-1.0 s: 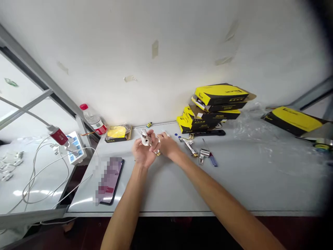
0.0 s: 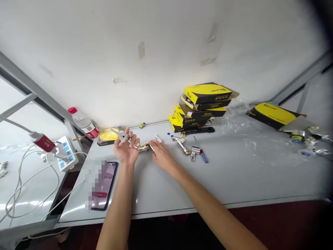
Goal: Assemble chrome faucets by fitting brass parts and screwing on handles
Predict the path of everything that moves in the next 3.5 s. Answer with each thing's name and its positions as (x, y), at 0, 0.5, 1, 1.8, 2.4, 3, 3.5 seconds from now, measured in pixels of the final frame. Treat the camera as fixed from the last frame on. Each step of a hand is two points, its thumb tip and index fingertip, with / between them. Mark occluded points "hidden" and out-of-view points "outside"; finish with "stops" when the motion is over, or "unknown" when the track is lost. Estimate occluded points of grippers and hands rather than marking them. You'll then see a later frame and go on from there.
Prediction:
chrome faucet body with round flange: (123, 136) (126, 135) (128, 136) (130, 135) stops
chrome tap with lever and brass thread: (156, 144) (148, 149) stops
short chrome tap with brass thread: (181, 144) (182, 144) (170, 157) (162, 159) stops
chrome faucet lever handle: (195, 152) (195, 152) (195, 152) (178, 161) (181, 164) (179, 166) (177, 166)
left hand: (120, 134)/(128, 129) (123, 134)/(131, 130) (125, 135)/(131, 131) (129, 137)/(133, 130) stops
right hand: (155, 152)/(146, 143) (186, 148)/(185, 144) (171, 163)/(171, 160) (184, 166)/(179, 157) (188, 171)/(178, 163) (183, 171)/(178, 160) (181, 171)/(177, 164)

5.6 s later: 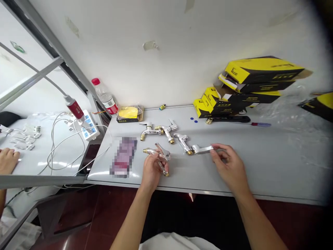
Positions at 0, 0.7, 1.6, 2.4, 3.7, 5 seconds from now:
chrome faucet body with round flange: (159, 155) (161, 158) (161, 157) (161, 157) (162, 157) (179, 155)
short chrome tap with brass thread: (184, 143) (184, 143) (184, 143) (183, 142) (190, 140) (191, 137)
chrome faucet lever handle: (200, 149) (202, 149) (202, 147) (202, 139) stops
left hand: (158, 152)/(163, 154) (160, 152)/(161, 161) (161, 152)/(161, 161) (160, 151)/(162, 160) (160, 151)/(162, 162) (183, 158)/(185, 158)
right hand: (211, 150)/(210, 146) (207, 153)/(205, 143) (209, 150)/(208, 145) (186, 151)/(190, 143) (192, 150)/(195, 146) (188, 156)/(188, 143)

